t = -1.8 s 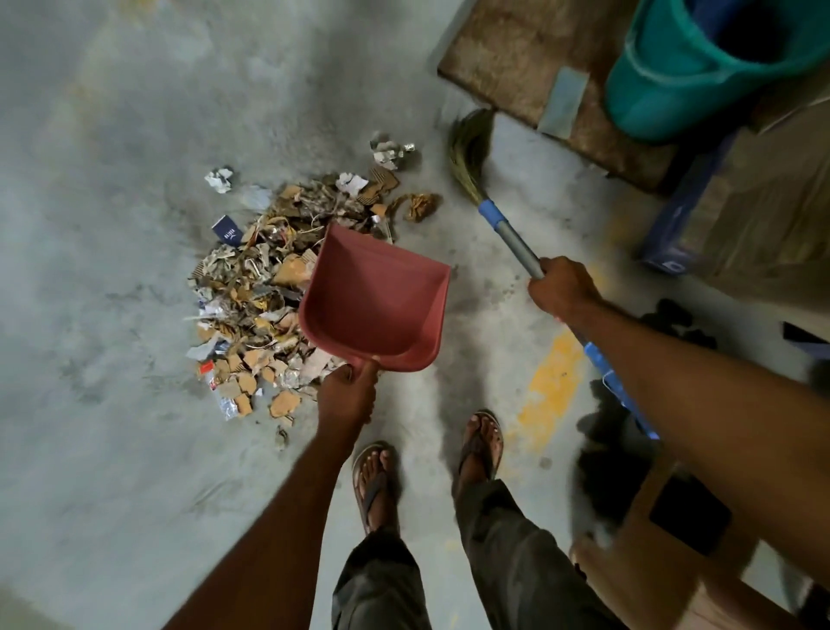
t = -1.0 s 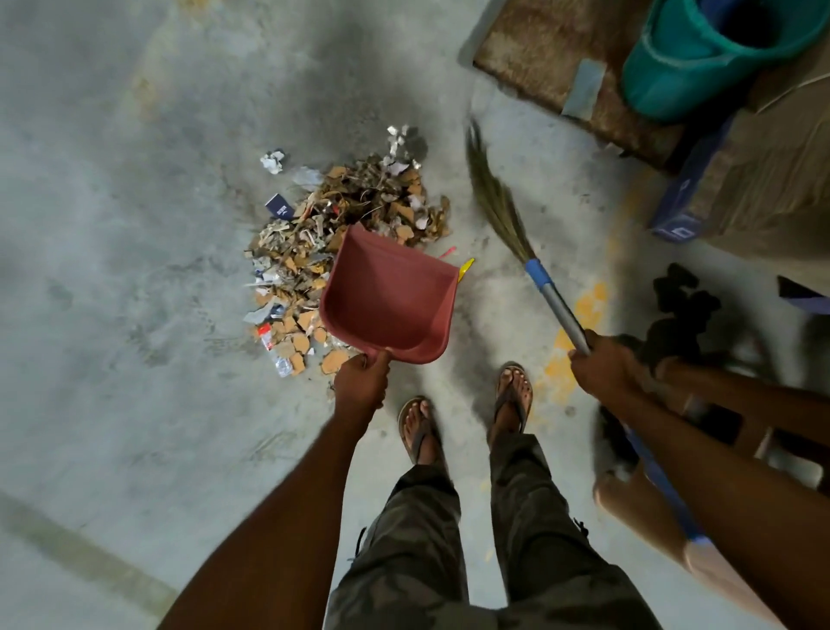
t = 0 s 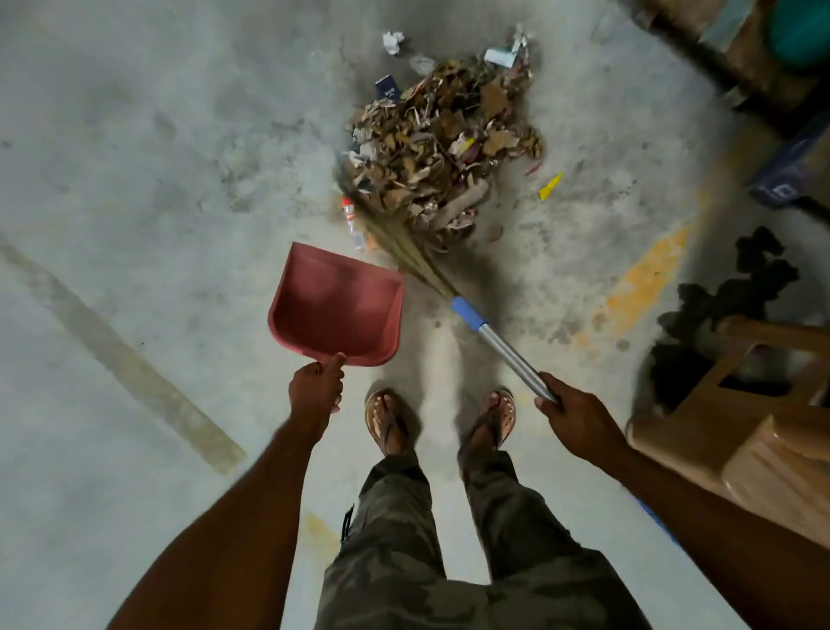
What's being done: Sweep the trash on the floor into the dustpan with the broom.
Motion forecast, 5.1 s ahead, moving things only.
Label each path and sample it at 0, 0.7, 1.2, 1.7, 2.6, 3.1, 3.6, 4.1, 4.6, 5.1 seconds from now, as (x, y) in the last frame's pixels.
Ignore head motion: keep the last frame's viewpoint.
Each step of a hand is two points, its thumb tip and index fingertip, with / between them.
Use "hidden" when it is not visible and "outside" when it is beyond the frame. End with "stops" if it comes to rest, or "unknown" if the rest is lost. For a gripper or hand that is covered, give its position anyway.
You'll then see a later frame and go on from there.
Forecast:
red plastic dustpan: (337, 307) (327, 238) (311, 184) (224, 192) (293, 189) (290, 140) (242, 145) (233, 134) (256, 72) (269, 90)
grass broom with blue and steel handle: (482, 327) (469, 263) (476, 236) (375, 287) (435, 200) (470, 181) (389, 225) (324, 198) (356, 158) (400, 185)
bunch of cardboard and paper scraps: (431, 145) (423, 134) (415, 106) (388, 115) (421, 102) (418, 76) (383, 52) (379, 37) outside (408, 12)
left hand: (337, 356)/(339, 381) (317, 285)/(314, 309) (293, 229)/(288, 253) (205, 235)/(196, 258) (275, 231)/(270, 252) (268, 195)/(257, 220) (213, 193)/(199, 216) (197, 173)/(179, 187) (231, 118)/(211, 135) (250, 137)/(239, 159)
right hand: (532, 399)/(533, 373) (500, 317)/(501, 324) (501, 309)/(508, 306) (381, 367)/(391, 358) (444, 255)/(449, 256) (469, 265)/(475, 261) (364, 300)/(366, 307) (304, 240)/(294, 251) (321, 241)/(339, 238) (399, 263)/(405, 259)

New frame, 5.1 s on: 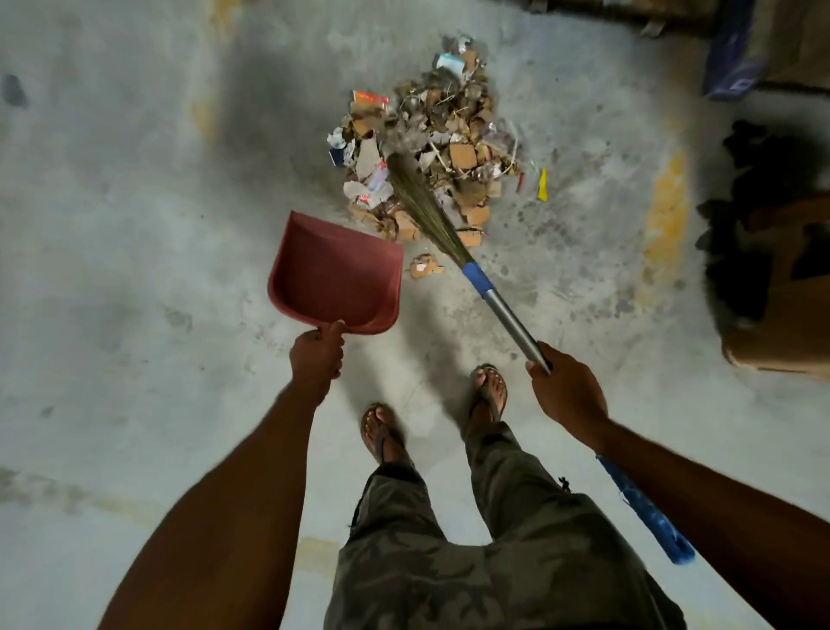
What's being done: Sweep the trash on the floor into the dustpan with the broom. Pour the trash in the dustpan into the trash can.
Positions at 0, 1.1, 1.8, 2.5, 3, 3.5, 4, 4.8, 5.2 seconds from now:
red plastic dustpan: (337, 275) (355, 347) (364, 300) (388, 255) (397, 207) (402, 201) (403, 150) (366, 52) (342, 23)
grass broom with blue and steel handle: (488, 291) (575, 312) (475, 230) (463, 179) (460, 201) (462, 207) (496, 158) (553, 62) (494, 115)
bunch of cardboard and paper scraps: (418, 149) (431, 219) (420, 170) (404, 179) (399, 181) (400, 182) (404, 111) outside outside
left hand: (342, 323)/(343, 345) (369, 397)/(373, 423) (376, 341)/(382, 363) (387, 269)/(388, 282) (400, 213)/(401, 222) (401, 207)/(403, 217) (405, 165)/(408, 181) (377, 90)/(375, 115) (356, 56)/(353, 74)
right hand: (532, 360)/(529, 351) (647, 394)/(650, 377) (531, 285)/(548, 301) (495, 215)/(495, 200) (500, 234)/(495, 219) (505, 242)/(501, 224) (556, 219)/(549, 198) (654, 194)/(656, 157) (597, 234)/(595, 196)

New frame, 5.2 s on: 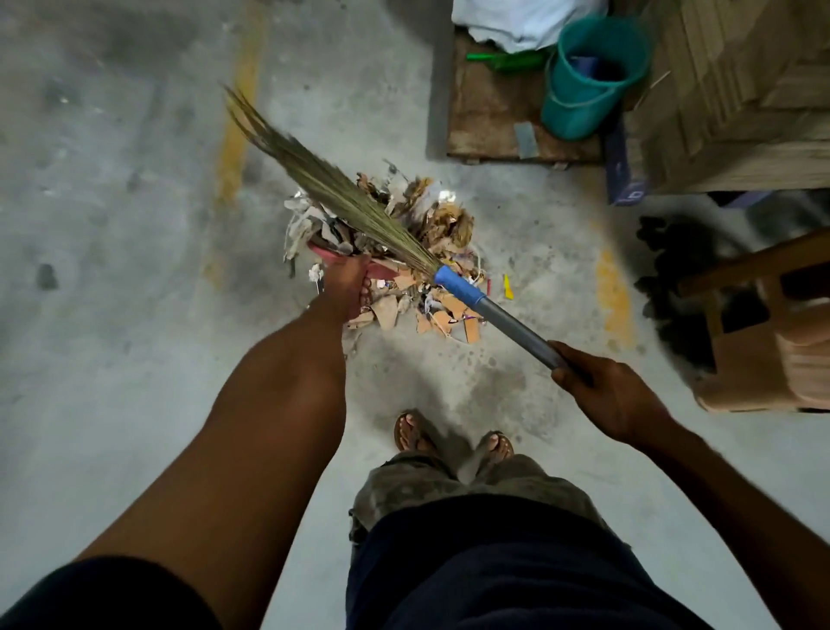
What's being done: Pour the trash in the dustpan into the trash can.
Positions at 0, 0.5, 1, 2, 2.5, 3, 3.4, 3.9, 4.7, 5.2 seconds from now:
red plastic dustpan: (359, 247) (349, 219) (357, 203) (348, 193) (363, 217) (328, 230) (216, 257) outside outside outside
grass broom with blue and steel handle: (472, 297) (462, 267) (470, 259) (473, 249) (505, 266) (488, 277) (390, 296) (173, 322) outside outside
bunch of cardboard and paper scraps: (361, 221) (350, 185) (353, 160) (343, 153) (364, 185) (324, 199) (192, 231) outside outside outside
left hand: (369, 262)/(370, 275) (362, 240)/(365, 254) (370, 227)/(371, 241) (364, 222)/(368, 239) (379, 249)/(387, 266) (353, 262)/(362, 282) (257, 288)/(265, 309) (22, 325)/(30, 347) outside outside
right hand: (557, 366)/(549, 339) (538, 327)/(542, 339) (535, 317)/(550, 322) (546, 314)/(550, 297) (585, 326)/(598, 337) (572, 336)/(589, 351) (481, 360)/(503, 364) (249, 379)/(283, 370) outside outside

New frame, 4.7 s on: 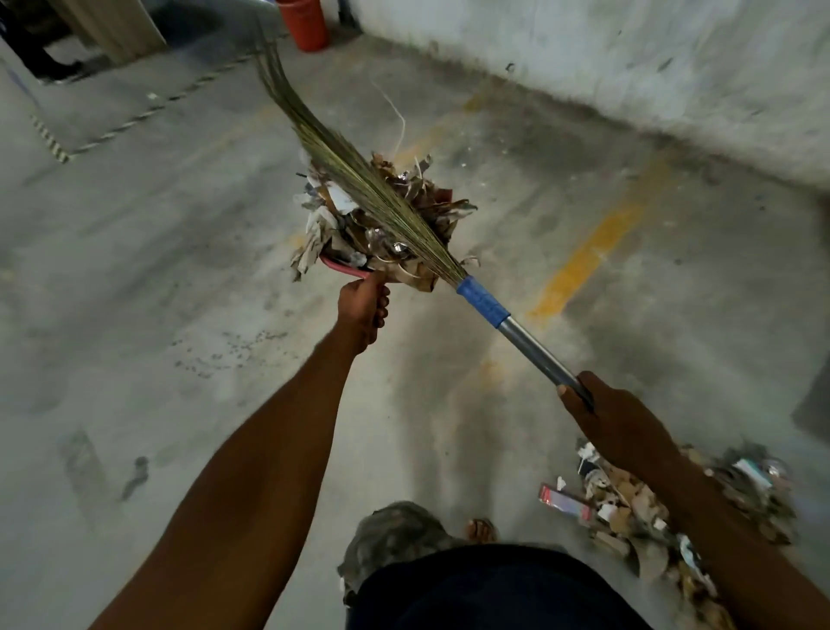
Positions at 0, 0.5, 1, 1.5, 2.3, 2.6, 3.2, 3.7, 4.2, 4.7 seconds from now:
red plastic dustpan: (372, 242) (332, 118) (324, 44) outside outside outside outside outside outside outside
grass broom with blue and steel handle: (495, 313) (424, 163) (397, 76) (355, 12) outside outside outside outside outside outside
bunch of cardboard and paper scraps: (379, 218) (341, 119) (330, 53) (296, 6) outside outside outside outside outside outside
left hand: (387, 271)/(388, 288) (346, 148)/(346, 160) (333, 66)/(333, 75) (300, 10)/(302, 17) outside outside outside outside outside outside
right hand: (561, 381)/(577, 393) (470, 206)/(484, 219) (431, 100)/(443, 108) (386, 28)/(396, 36) outside outside outside outside outside outside

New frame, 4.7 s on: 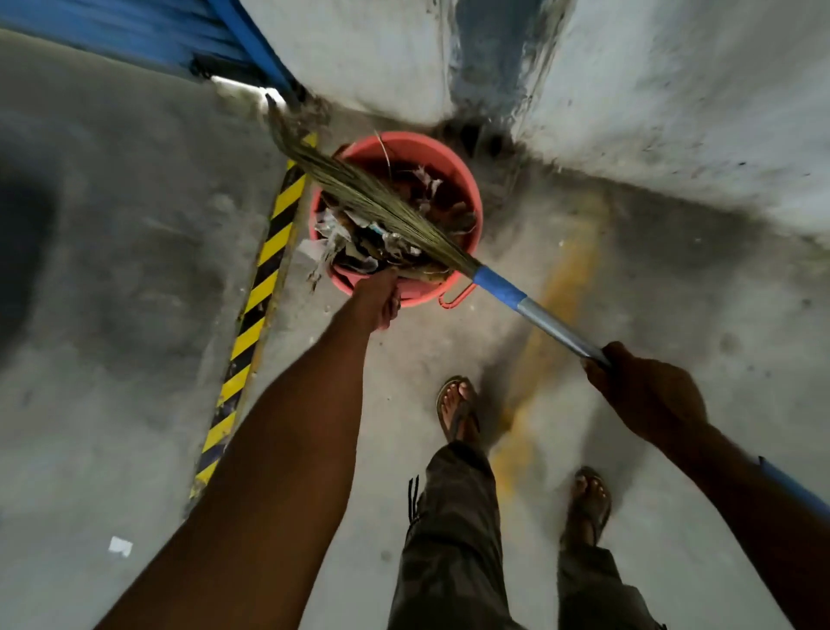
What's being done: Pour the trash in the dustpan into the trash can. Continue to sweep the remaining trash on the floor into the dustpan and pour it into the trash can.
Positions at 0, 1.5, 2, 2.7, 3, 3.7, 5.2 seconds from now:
red plastic dustpan: (385, 247) (461, 440) outside outside outside outside hidden
grass broom with blue and steel handle: (512, 297) (785, 555) outside outside outside outside hidden
bunch of cardboard and paper scraps: (392, 226) hidden (420, 277) (420, 277) hidden hidden hidden
left hand: (396, 275)/(394, 288) (471, 480)/(474, 527) outside outside outside outside outside
right hand: (592, 367)/(611, 366) outside outside outside outside outside unknown

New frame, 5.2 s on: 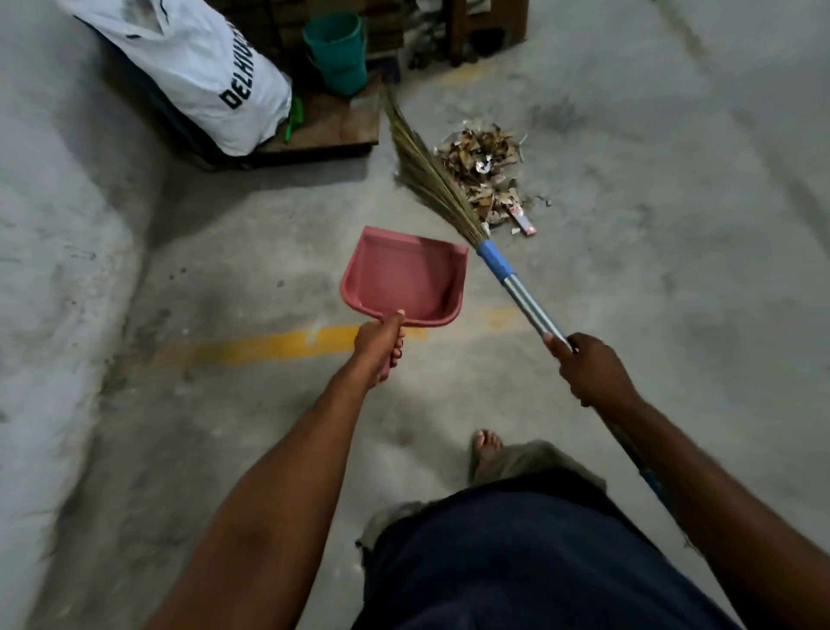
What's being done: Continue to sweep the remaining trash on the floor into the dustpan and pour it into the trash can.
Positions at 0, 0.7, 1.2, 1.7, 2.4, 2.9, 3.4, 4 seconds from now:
red plastic dustpan: (405, 277) (349, 128) (358, 95) (356, 121) (395, 170) (426, 173) (428, 174) (436, 175)
grass broom with blue and steel handle: (502, 270) (422, 117) (409, 83) (402, 109) (442, 171) (437, 190) (448, 194) (441, 203)
left hand: (402, 318)/(402, 339) (341, 149)/(338, 162) (345, 114)/(341, 121) (342, 133)/(337, 135) (386, 176)/(380, 177) (423, 179)/(417, 182) (422, 178)/(415, 179) (433, 181)/(428, 186)
right hand: (544, 336)/(560, 368) (436, 148)/(449, 178) (416, 108)/(422, 129) (399, 127)/(403, 144) (437, 191)/(440, 203) (436, 210)/(437, 218) (446, 213)/(445, 223) (436, 224)/(435, 232)

